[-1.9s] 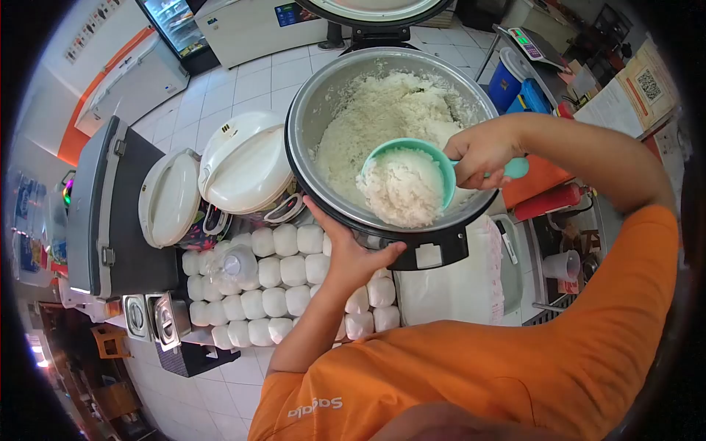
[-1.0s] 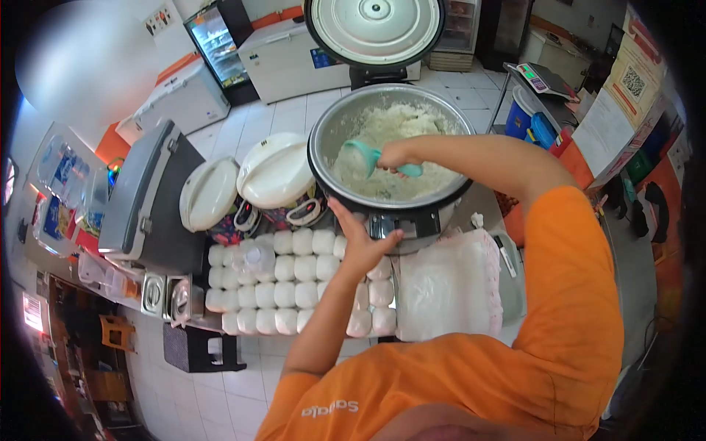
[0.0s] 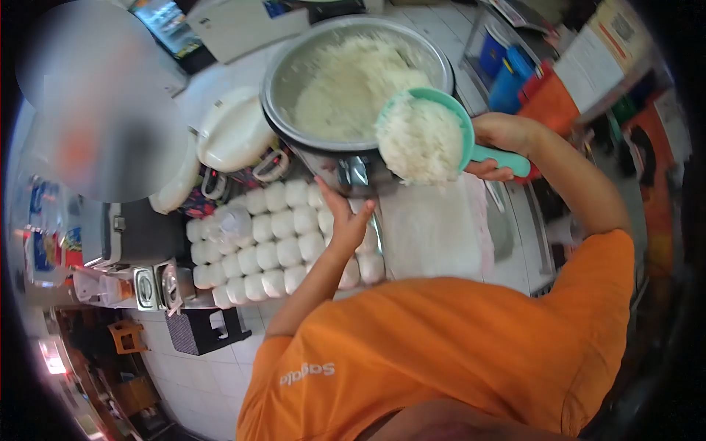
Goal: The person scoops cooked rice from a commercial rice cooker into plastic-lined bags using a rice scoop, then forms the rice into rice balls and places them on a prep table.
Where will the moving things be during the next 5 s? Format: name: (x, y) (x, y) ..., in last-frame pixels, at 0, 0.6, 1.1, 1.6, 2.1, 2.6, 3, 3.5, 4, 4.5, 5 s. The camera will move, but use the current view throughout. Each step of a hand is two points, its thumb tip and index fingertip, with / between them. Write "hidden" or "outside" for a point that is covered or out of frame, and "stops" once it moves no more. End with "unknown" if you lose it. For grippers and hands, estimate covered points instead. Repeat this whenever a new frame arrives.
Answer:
teal rice scoop: (441, 135) (431, 234) (475, 209) (488, 205) stops
rice ball: (420, 138) (430, 200) (433, 228) stops
white wrapping sheet: (430, 232) (430, 232) (430, 232) (430, 232) (432, 235) (428, 230) (429, 231) (424, 227) (428, 229) (427, 229) (427, 216)
right hand: (455, 144)/(450, 173) (439, 252)/(447, 234) (478, 232)/(490, 217) (455, 263)/(456, 256) (469, 239)/(468, 248) (491, 202)/(482, 225) (658, 248)/(634, 287) (639, 214)/(616, 252) (653, 271)/(634, 338) (463, 270)/(457, 246) (457, 216)/(458, 223)

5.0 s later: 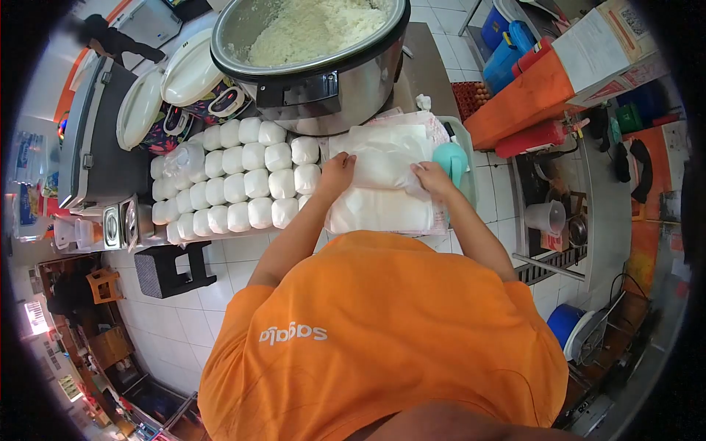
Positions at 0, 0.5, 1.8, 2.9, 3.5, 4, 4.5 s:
rice ball: (382, 171) (381, 196) (381, 194) (380, 186) (260, 259) (169, 245) (164, 230)
white wrapping sheet: (383, 165) (380, 178) (381, 192) (380, 184) (264, 255) (169, 245) (164, 230)
left hand: (353, 159)/(349, 164) (352, 177)/(344, 170) (364, 198)/(356, 184) (383, 205)/(379, 192) (278, 244)/(249, 218) (173, 238)/(178, 228) (172, 219)/(170, 215)
right hand: (412, 168)/(414, 177) (402, 174)/(407, 154) (402, 187)/(401, 174) (370, 189)/(379, 167) (271, 257)/(262, 224) (191, 224)/(204, 210) (363, 183)/(354, 177)

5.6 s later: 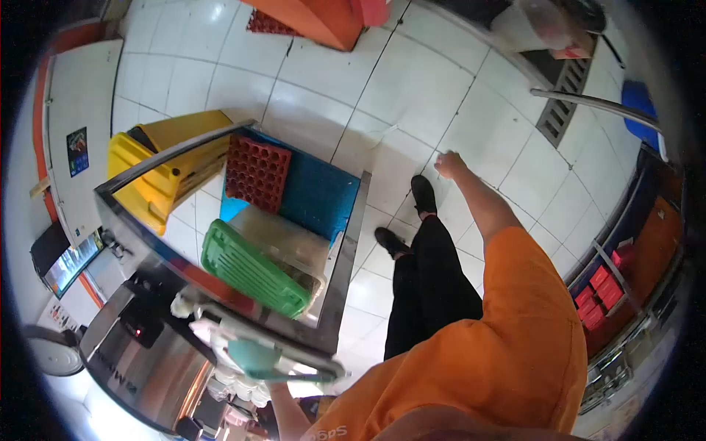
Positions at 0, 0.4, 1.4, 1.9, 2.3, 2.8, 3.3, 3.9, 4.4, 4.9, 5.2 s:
teal rice scoop: (259, 358) (259, 358) (259, 358) (259, 358) (246, 354) (116, 394) (153, 392) (149, 394) (120, 350) (160, 384) (162, 404)
white rice paddle: (384, 135) (384, 135) (137, 281) (163, 350) (166, 363) stops
left hand: (254, 344)/(244, 337) (266, 320)/(250, 317) (253, 368)/(229, 359) (249, 423)/(244, 415) (258, 421)/(257, 418) outside/(183, 429) (193, 437)/(180, 424) stops
right hand: (437, 168)/(441, 165) (397, 131)/(399, 127) (190, 287)/(173, 268) (183, 328)/(166, 311) (263, 370)/(241, 367) (114, 407)/(105, 401) (152, 406)/(142, 408) (148, 407)/(149, 404) (117, 359)/(116, 355) (161, 395)/(158, 392) (165, 417)/(164, 418)

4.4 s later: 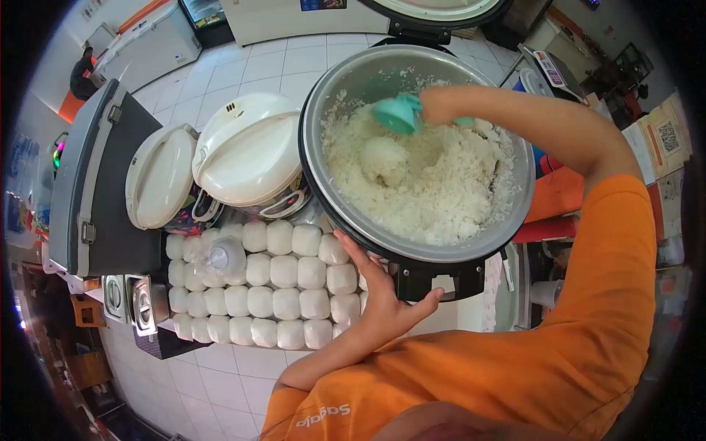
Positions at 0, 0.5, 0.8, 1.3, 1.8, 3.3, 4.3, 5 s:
teal rice scoop: (399, 112) (375, 185) (402, 199) (444, 139) (386, 137) (517, 237) (488, 298) (499, 291)
rice ball: hidden hidden hidden hidden hidden (504, 239) (444, 308) (444, 308)
left hand: (435, 288)/(342, 237) (441, 290)/(341, 236) (440, 290)/(346, 236) (438, 289)/(349, 239) (434, 286)/(345, 242) (421, 306)/(351, 257) (417, 350)/(416, 319) (406, 353)/(412, 335)
right hand: (429, 119)/(440, 124) (399, 194)/(419, 195) (430, 214)/(453, 219) (479, 170)/(494, 182) (418, 139)/(426, 142) (531, 275)/(522, 287) (490, 320)/(499, 308) (453, 344)/(454, 339)

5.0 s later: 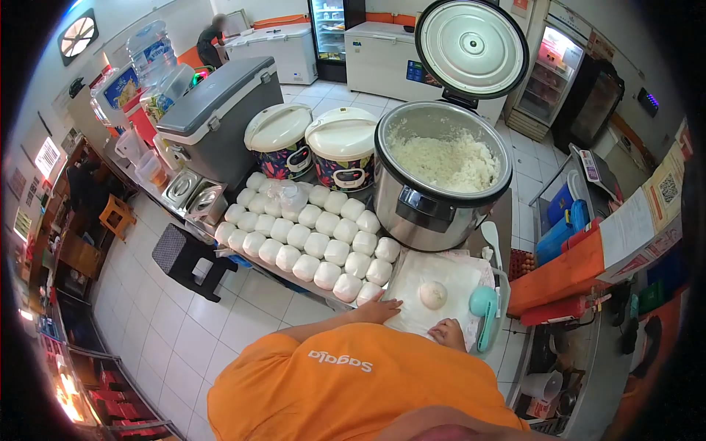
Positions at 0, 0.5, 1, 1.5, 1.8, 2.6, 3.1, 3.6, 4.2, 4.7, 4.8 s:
rice ball: (432, 294) (432, 294) (432, 294) (428, 303) (426, 308) (424, 317) (425, 308) (427, 311) (428, 308) (322, 257) (294, 258)
white wrapping sheet: (430, 298) (430, 298) (430, 299) (433, 287) (426, 302) (425, 313) (424, 306) (426, 311) (428, 308) (327, 258) (300, 259)
left hand: (387, 323)/(399, 310) (401, 318)/(402, 312) (400, 315)/(398, 313) (417, 273)/(412, 270) (407, 300)/(404, 290) (409, 301)/(407, 300) (412, 304)/(414, 295) (412, 313)/(412, 306) (418, 315)/(417, 297) (310, 253)/(306, 226) (289, 254)/(290, 237)
right hand: (430, 334)/(433, 331) (434, 328)/(436, 328) (447, 330)/(446, 331) (455, 291)/(458, 294) (444, 311)/(452, 312) (445, 322)/(449, 316) (437, 319)/(442, 312) (441, 317)/(444, 318) (437, 300)/(434, 300) (303, 263)/(310, 239) (273, 265)/(282, 244)

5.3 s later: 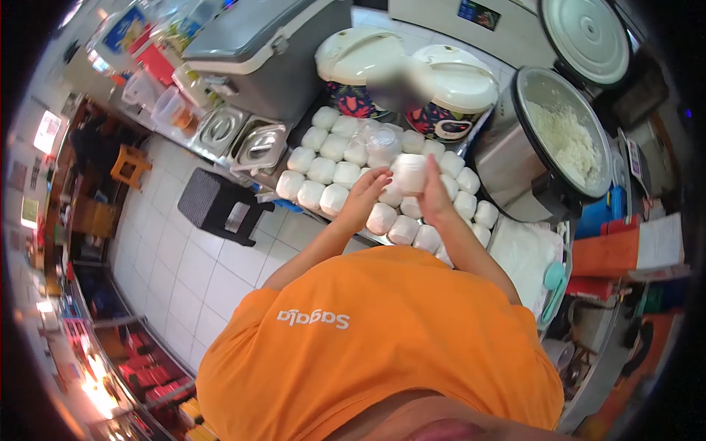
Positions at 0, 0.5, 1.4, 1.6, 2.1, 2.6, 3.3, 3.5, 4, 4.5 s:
teal rice scoop: (555, 279) (555, 279) (606, 156) (542, 114) (524, 145) (536, 119) (525, 144) (536, 144) (580, 151) (533, 269)
rice ball: (409, 174) (321, 114) (329, 113) stops
white wrapping sheet: (409, 174) (321, 114) (329, 113) stops
left hand: (390, 184)/(384, 166) (318, 106)/(316, 112) (432, 123)/(417, 106) (544, 185)/(512, 132) (558, 200)/(517, 145) (558, 200)/(520, 142) (562, 199)/(518, 145) (558, 199)/(515, 146) (560, 198)/(518, 142) (505, 293)/(514, 254)
right hand: (428, 159)/(413, 160) (533, 237)/(553, 230) (621, 172)/(623, 155) (559, 118)/(557, 117) (541, 158)/(548, 165) (557, 137)/(558, 139) (545, 151)/(553, 158) (555, 154)/(561, 161) (595, 172)/(599, 180) (547, 275)/(541, 280)

